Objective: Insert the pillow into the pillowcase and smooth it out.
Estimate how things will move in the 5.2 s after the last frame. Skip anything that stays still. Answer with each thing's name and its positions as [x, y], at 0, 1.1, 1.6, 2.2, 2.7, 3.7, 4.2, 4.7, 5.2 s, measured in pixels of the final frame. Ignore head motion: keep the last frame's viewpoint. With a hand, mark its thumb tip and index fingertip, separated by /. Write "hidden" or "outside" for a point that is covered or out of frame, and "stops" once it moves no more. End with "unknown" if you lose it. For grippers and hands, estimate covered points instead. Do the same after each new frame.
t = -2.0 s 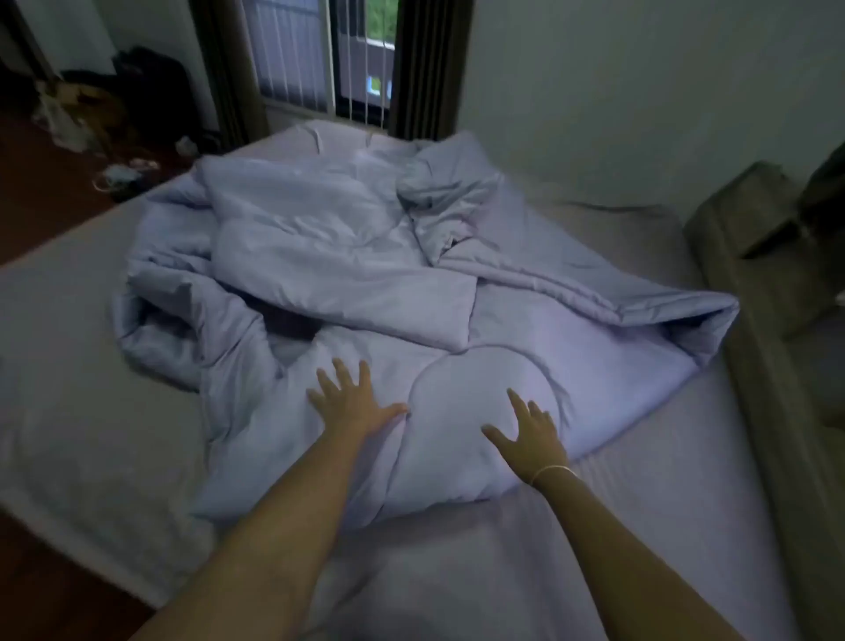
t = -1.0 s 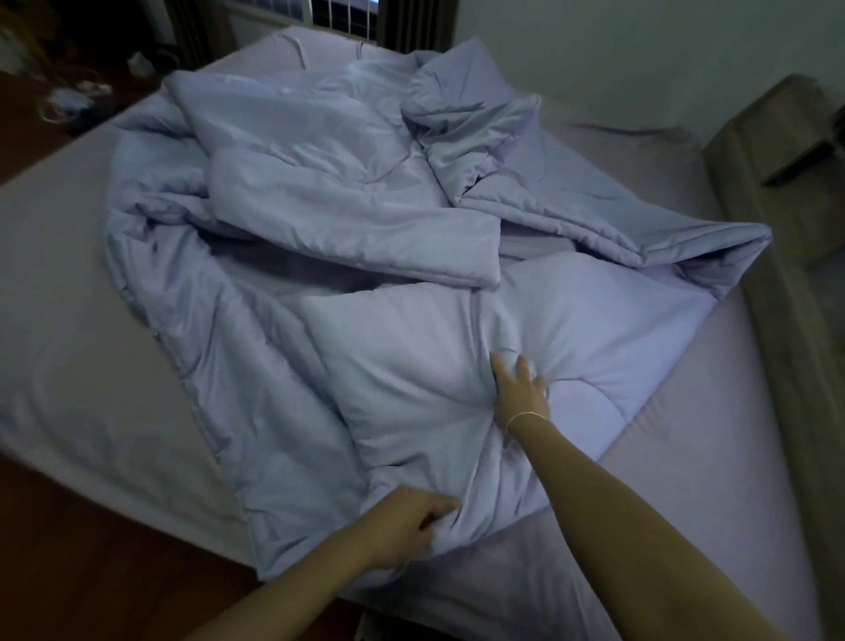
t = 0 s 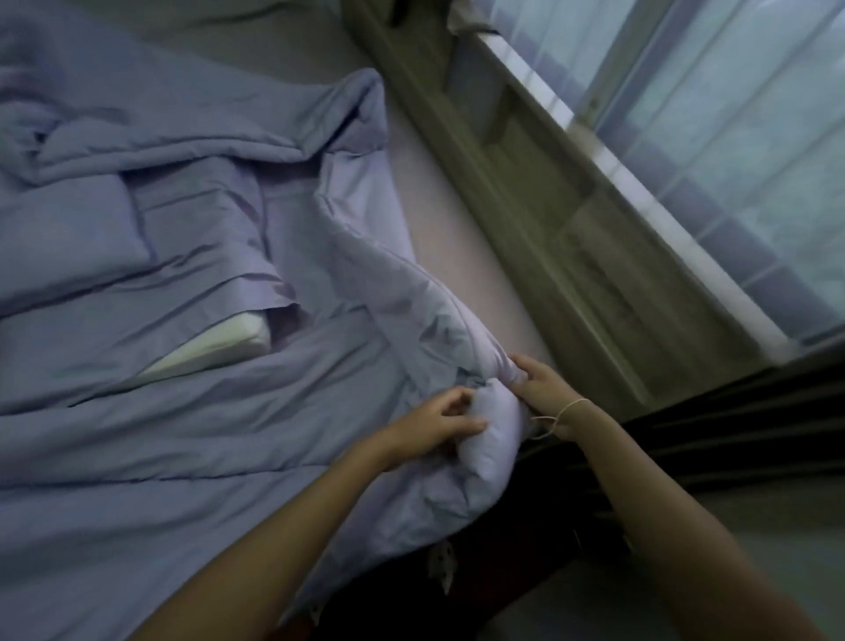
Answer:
lavender quilted comforter: [224, 423] [438, 314] [480, 299] [55, 233] [55, 233] [55, 233] [52, 254] outside outside
left hand: [480, 428]/[480, 407] [488, 395]/[481, 367] [557, 402]/[552, 371] [433, 407]/[417, 375] outside outside outside outside outside
right hand: [491, 380]/[488, 369] [533, 424]/[528, 426] [571, 407]/[583, 401] [481, 405]/[504, 374] [58, 486]/[68, 414] outside outside outside outside

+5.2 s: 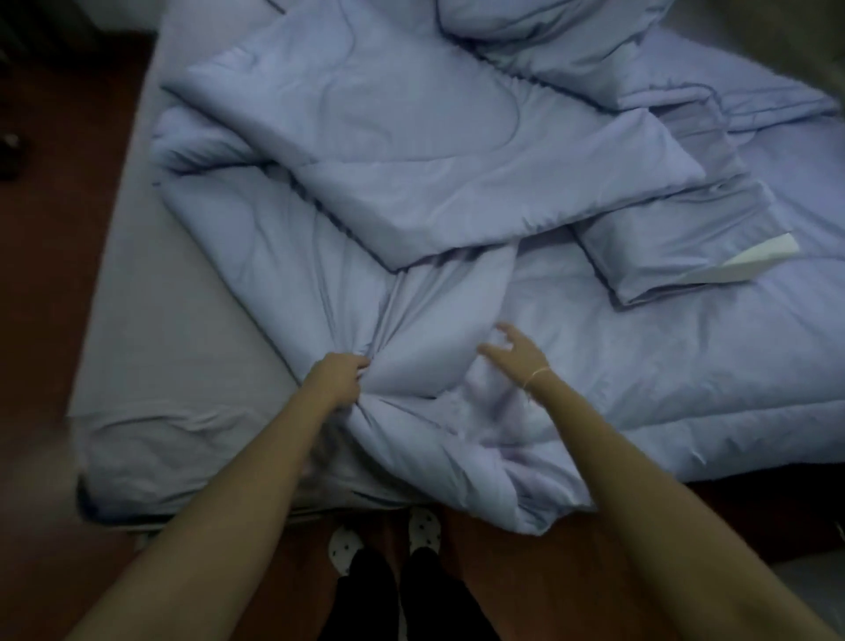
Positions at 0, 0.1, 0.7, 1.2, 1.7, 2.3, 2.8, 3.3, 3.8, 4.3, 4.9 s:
lavender quilted comforter: [475, 211] [468, 212] [471, 230] [464, 229] [450, 235] [470, 221] [342, 275] [95, 341] [148, 269] [148, 269] outside
left hand: [353, 381]/[369, 362] [323, 400]/[337, 386] [376, 343]/[346, 325] [315, 400]/[341, 364] [328, 411]/[310, 382] [355, 379]/[336, 335] outside outside outside [53, 359]/[61, 322] outside
right hand: [477, 348]/[496, 328] [459, 311]/[491, 292] [417, 444]/[414, 455] [486, 334]/[507, 314] [484, 366]/[473, 364] [428, 394]/[419, 383] [63, 432]/[135, 396] [32, 423]/[125, 391] outside [134, 344]/[199, 314] [2, 286]/[15, 282]

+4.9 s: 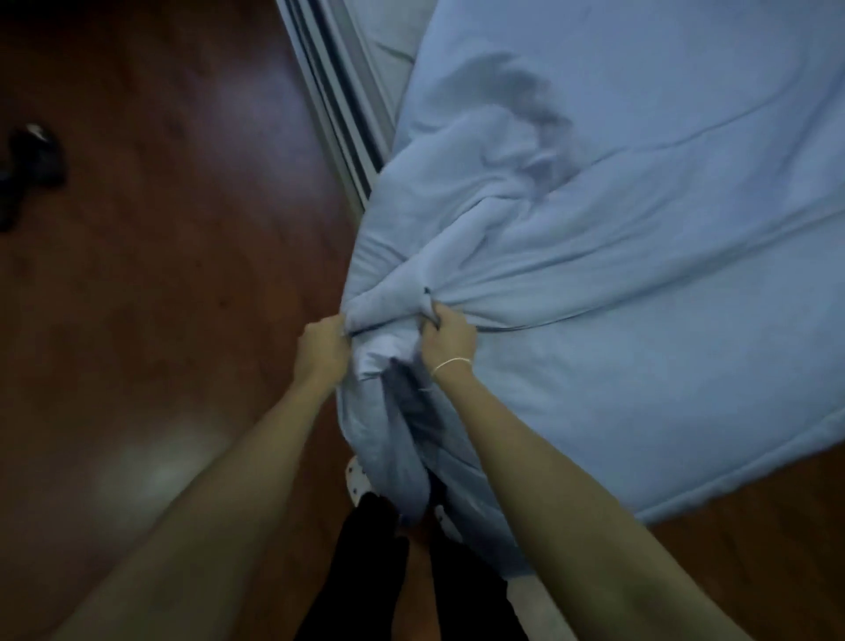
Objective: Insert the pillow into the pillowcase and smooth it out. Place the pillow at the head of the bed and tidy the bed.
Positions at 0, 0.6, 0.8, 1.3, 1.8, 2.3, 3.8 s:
lavender quilted comforter: [647, 225] [667, 164] [667, 164] [667, 164] [667, 164] [667, 164] [614, 113]
left hand: [341, 329]/[349, 333] [198, 289]/[193, 268] [182, 265]/[175, 239] [264, 114]/[270, 80] outside outside outside
right hand: [428, 321]/[423, 313] [349, 313]/[360, 280] [337, 285]/[352, 254] [366, 149]/[391, 134] [429, 38]/[458, 43] [493, 26]/[536, 31] [518, 76]/[549, 79]

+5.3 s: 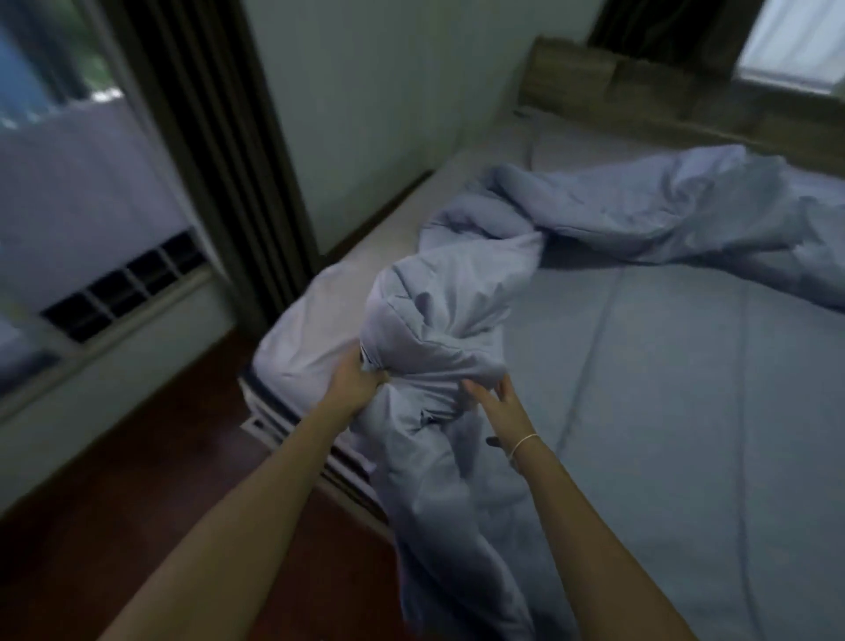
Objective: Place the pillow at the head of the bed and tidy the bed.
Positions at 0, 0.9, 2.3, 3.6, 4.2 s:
lavender quilted comforter: [634, 357] [469, 348] [621, 365] stops
left hand: [386, 371]/[378, 346] [137, 367]/[125, 341] [217, 262]/[234, 247] [309, 176]/[329, 163] [386, 145]/[404, 135]
right hand: [464, 377]/[493, 357] [277, 355]/[312, 337] [287, 262]/[309, 253] [319, 227]/[348, 225] [396, 190]/[423, 192]

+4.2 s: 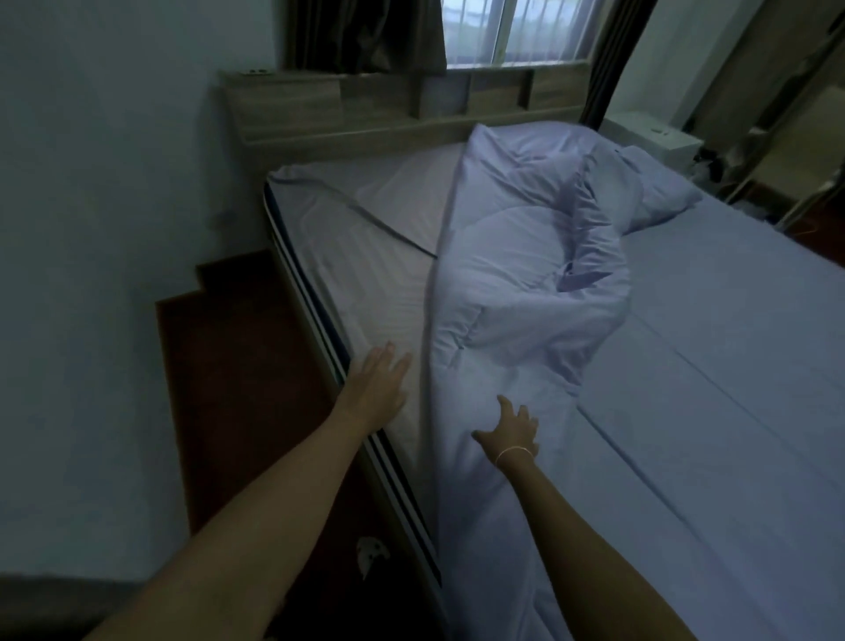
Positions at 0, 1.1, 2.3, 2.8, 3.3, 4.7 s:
lavender quilted comforter: [634, 344] [610, 327] [559, 322] [543, 305] [558, 317] [405, 170]
left hand: [405, 388]/[406, 349] [378, 252]/[386, 242] [369, 286]/[374, 293] [386, 256]/[385, 268] [439, 253]/[458, 247] [233, 149]/[240, 146]
right hand: [471, 429]/[500, 395] [456, 306]/[455, 319] [446, 259]/[468, 256] [426, 289]/[429, 283] [438, 294]/[444, 279] [254, 140]/[260, 136]

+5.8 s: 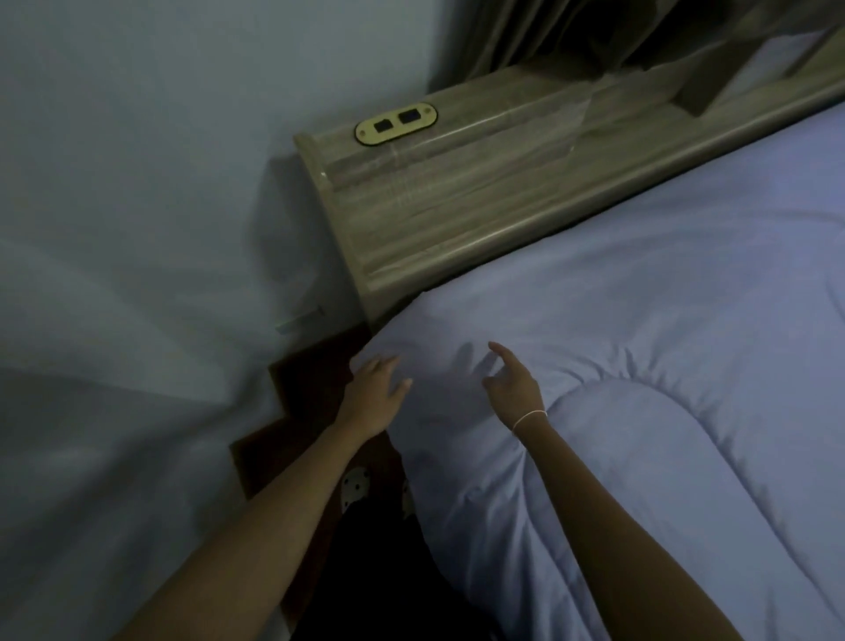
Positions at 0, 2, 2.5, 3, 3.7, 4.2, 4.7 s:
lavender quilted comforter: [687, 370] [559, 430] [557, 421] [610, 429] stops
left hand: [410, 376]/[395, 354] [369, 379]/[369, 386] [424, 336]/[415, 314] [412, 325]/[410, 303] [461, 334]/[455, 302] [474, 444]/[483, 390] [668, 616]/[713, 549]
right hand: [489, 379]/[491, 345] [470, 307]/[482, 283] [472, 307]/[485, 284] [461, 343]/[475, 316] [459, 489]/[450, 457] [500, 604]/[541, 569] outside

